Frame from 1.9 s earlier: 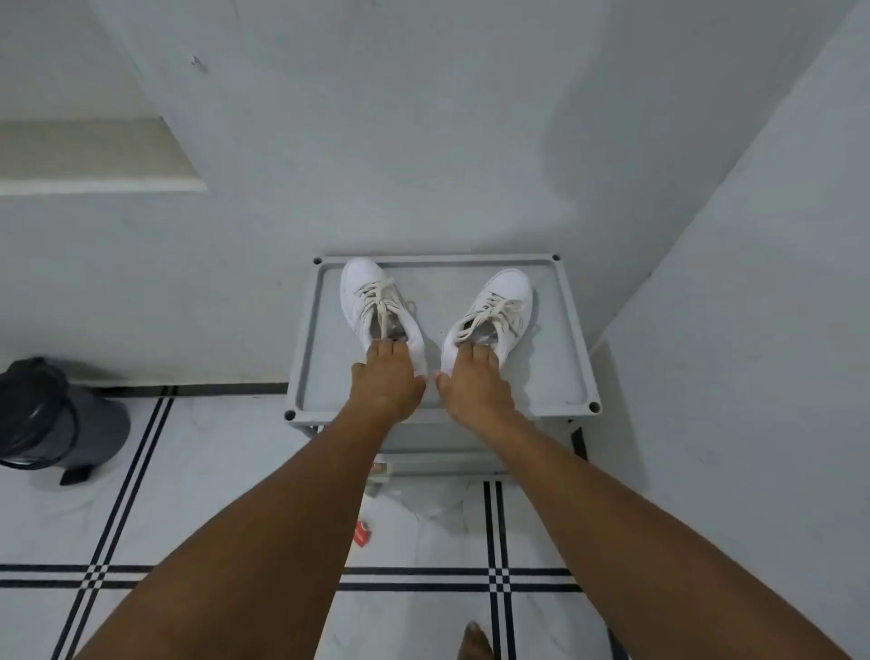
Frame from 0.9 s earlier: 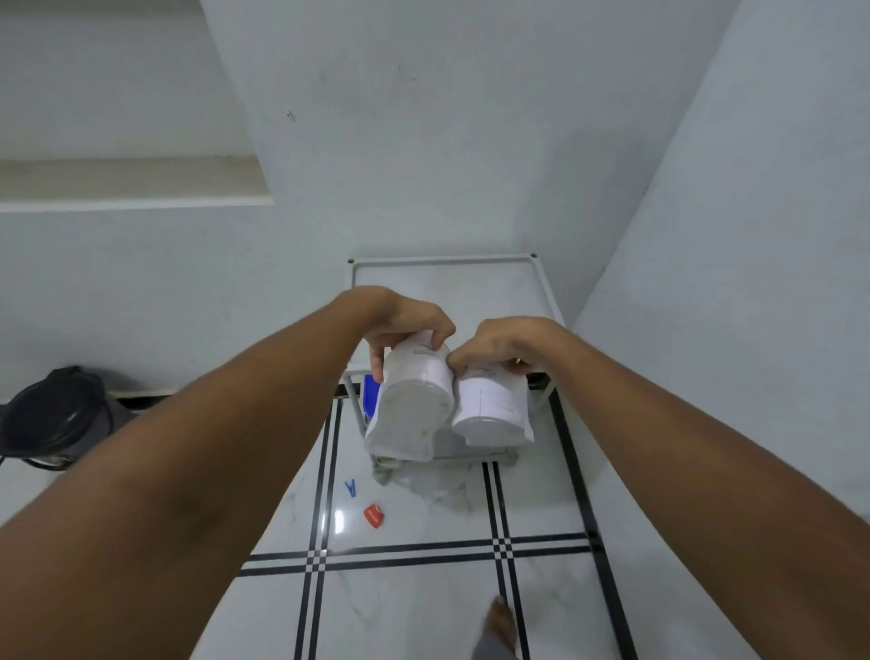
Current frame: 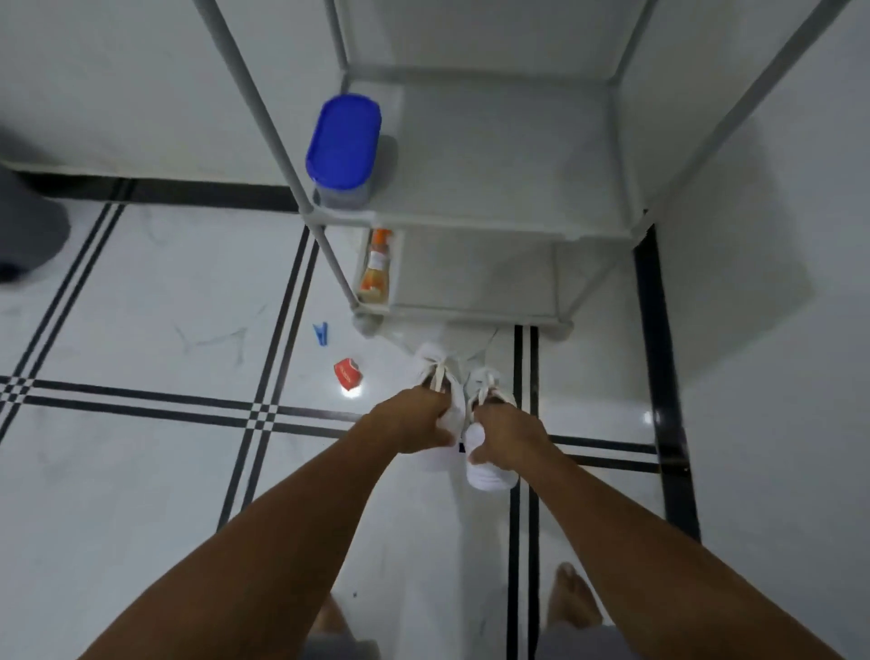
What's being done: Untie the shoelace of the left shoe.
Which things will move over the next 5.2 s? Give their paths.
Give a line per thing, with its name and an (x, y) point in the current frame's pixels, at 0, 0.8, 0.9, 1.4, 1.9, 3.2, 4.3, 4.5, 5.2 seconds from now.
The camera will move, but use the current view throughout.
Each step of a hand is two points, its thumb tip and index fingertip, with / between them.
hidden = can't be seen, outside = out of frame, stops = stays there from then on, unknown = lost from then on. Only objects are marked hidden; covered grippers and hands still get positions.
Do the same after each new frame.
white lace-up sneaker: (439, 406) (438, 418) (437, 433) (436, 464) stops
white lace-up sneaker: (491, 429) (472, 456) (473, 472) (477, 507) stops
left hand: (452, 436)/(444, 418) (440, 465)/(431, 447) (438, 481)/(430, 466) (422, 450)/(414, 419) (428, 467)/(431, 453) (430, 468)/(433, 462) (435, 476)/(390, 428) (438, 477)/(415, 430) (429, 479)/(424, 445)
right hand: (465, 457)/(475, 427) (464, 482)/(474, 459) (466, 494)/(479, 470) (452, 454)/(436, 429) (438, 452)/(440, 452) (468, 442)/(467, 414) (488, 439)/(503, 424) (438, 475)/(446, 440) (436, 468)/(438, 454)

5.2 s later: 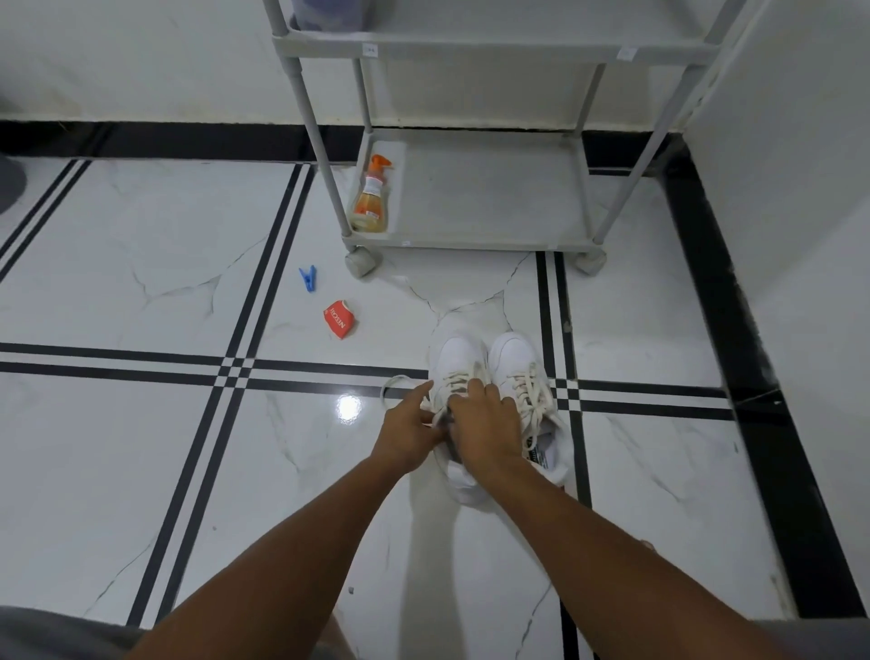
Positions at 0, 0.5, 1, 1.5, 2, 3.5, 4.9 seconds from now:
left hand: (447, 427)/(439, 387) (449, 433)/(447, 400) (441, 432)/(441, 402) (445, 438)/(440, 403) (453, 439)/(445, 406) (440, 420)/(432, 402) (423, 391)/(425, 402)
right hand: (456, 413)/(456, 398) (459, 416)/(461, 394) (486, 387)/(488, 383) (526, 382)/(521, 383) (464, 402)/(459, 401) (456, 434)/(471, 380) (465, 430)/(485, 404)

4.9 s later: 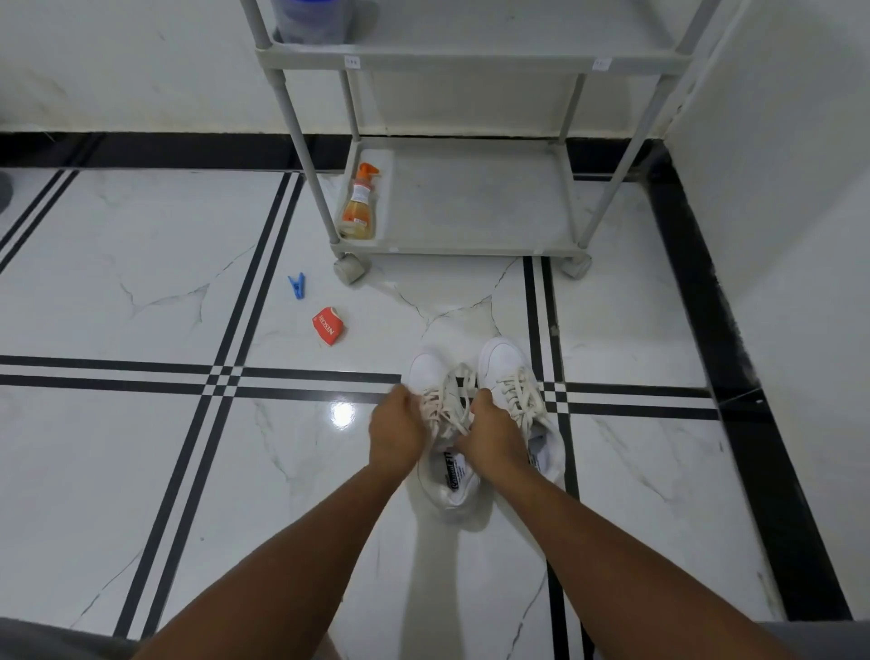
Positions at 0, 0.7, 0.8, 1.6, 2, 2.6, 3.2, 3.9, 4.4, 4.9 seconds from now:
left hand: (411, 396)/(413, 407) (444, 420)/(438, 417) (416, 398)/(417, 403) (448, 428)/(442, 408) (455, 424)/(444, 425) (454, 450)/(437, 370) (448, 448)/(426, 392) (438, 434)/(421, 406) (442, 429)/(437, 440) (435, 382)/(417, 390)
right hand: (453, 434)/(472, 407) (456, 429)/(470, 407) (455, 433)/(469, 406) (453, 429)/(460, 404) (462, 430)/(466, 403) (462, 438)/(465, 410) (447, 421)/(442, 398) (441, 430)/(441, 411) (459, 441)/(478, 428) (462, 445)/(481, 426)

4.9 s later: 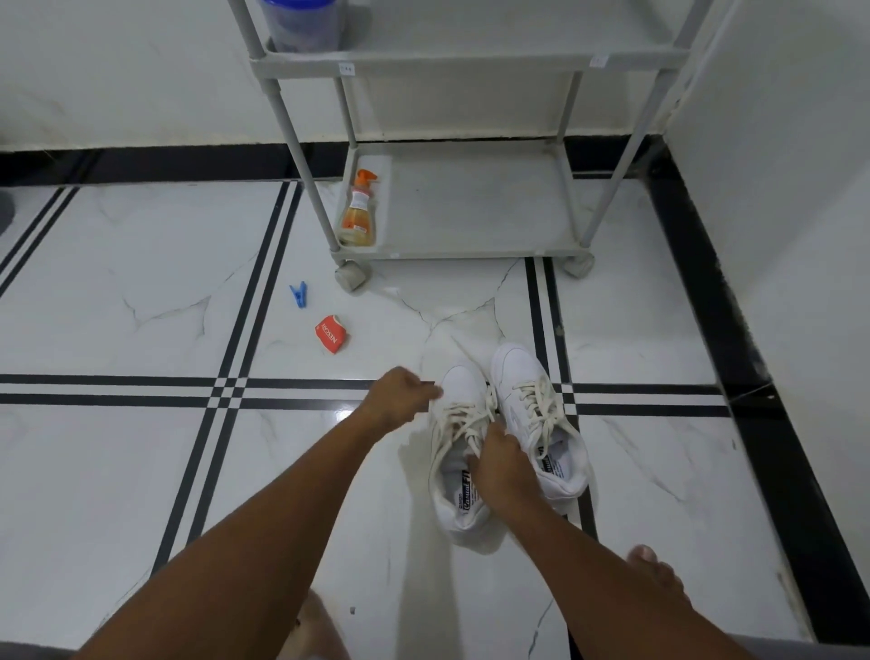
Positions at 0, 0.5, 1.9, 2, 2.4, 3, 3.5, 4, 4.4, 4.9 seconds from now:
left hand: (440, 388)/(423, 397) (450, 437)/(437, 436) (450, 424)/(420, 441) (451, 421)/(420, 447) (390, 366)/(404, 384) (434, 355)/(432, 378) (436, 432)/(427, 443) (453, 446)/(441, 411) (460, 466)/(451, 434) (445, 461)/(444, 429)
right hand: (470, 451)/(489, 431) (468, 453)/(488, 431) (479, 449)/(491, 427) (478, 448)/(490, 428) (480, 450)/(490, 433) (487, 450)/(490, 433) (487, 451)/(490, 433) (460, 454)/(457, 429) (471, 437)/(465, 442) (463, 407)/(473, 410)

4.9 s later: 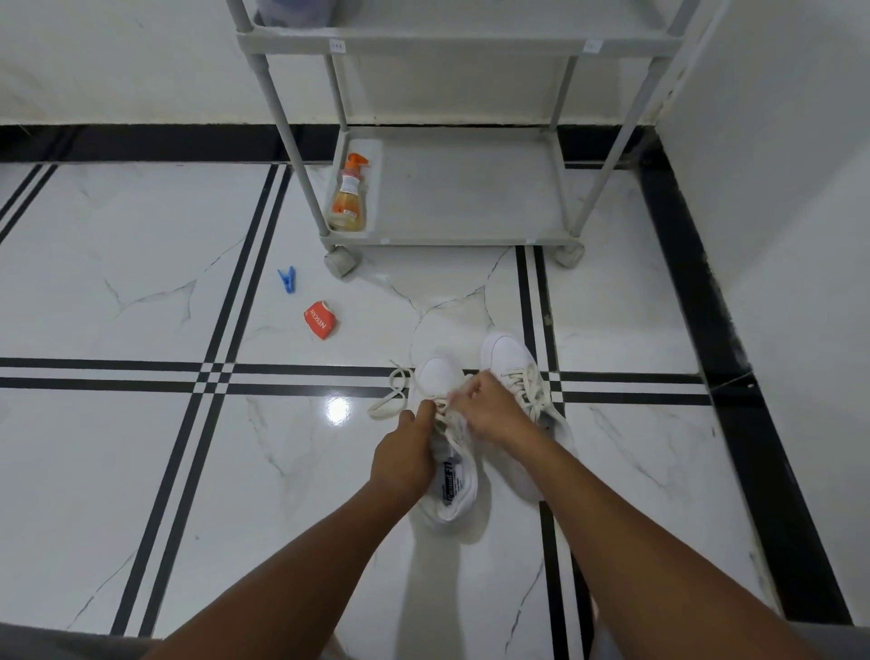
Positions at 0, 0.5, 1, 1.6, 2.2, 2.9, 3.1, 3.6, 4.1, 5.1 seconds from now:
left hand: (433, 446)/(431, 415) (437, 445)/(424, 426) (442, 450)/(430, 421) (439, 444)/(431, 425) (428, 447)/(431, 420) (425, 450)/(432, 421) (427, 447)/(432, 419) (425, 426)/(425, 422) (430, 414)/(422, 420) (436, 415)/(417, 418)
right hand: (451, 393)/(460, 396) (451, 359)/(456, 369) (445, 395)/(460, 368) (464, 436)/(456, 428) (457, 410)/(467, 409) (451, 412)/(462, 431) (458, 364)/(474, 367) (463, 420)/(457, 413) (444, 456)/(435, 438) (439, 451)/(440, 435)

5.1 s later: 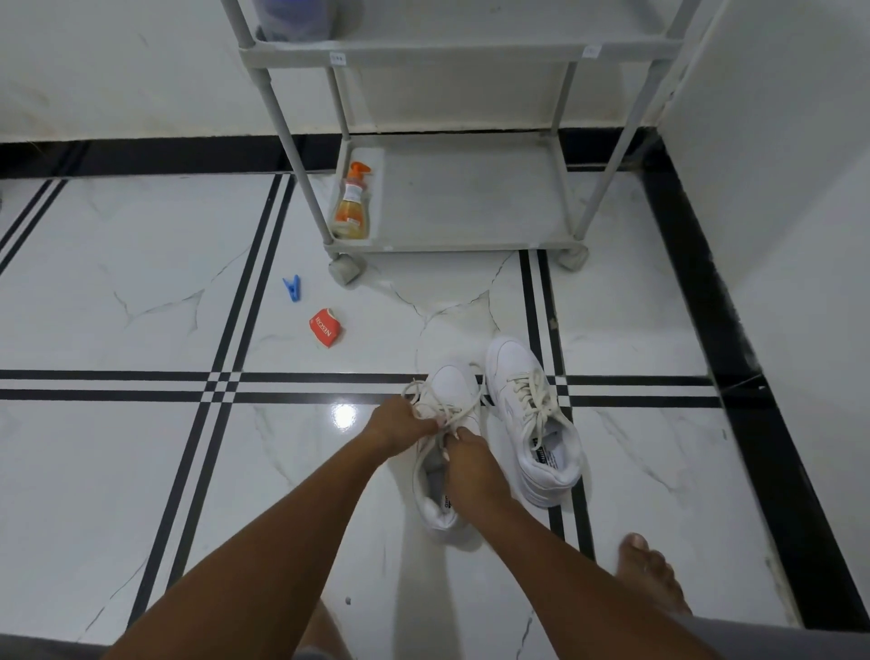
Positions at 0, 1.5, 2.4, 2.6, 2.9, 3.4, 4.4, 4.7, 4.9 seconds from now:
left hand: (443, 420)/(424, 423) (434, 424)/(425, 435) (404, 366)/(406, 371) (453, 438)/(445, 431) (450, 448)/(443, 422) (426, 396)/(429, 404) (434, 454)/(425, 449) stops
right hand: (447, 456)/(447, 441) (449, 459)/(442, 439) (456, 461)/(445, 443) (449, 445)/(443, 438) (457, 417)/(458, 422) (464, 418)/(464, 420) (467, 419)/(472, 421) (460, 417)/(467, 419) (455, 414)/(453, 422)

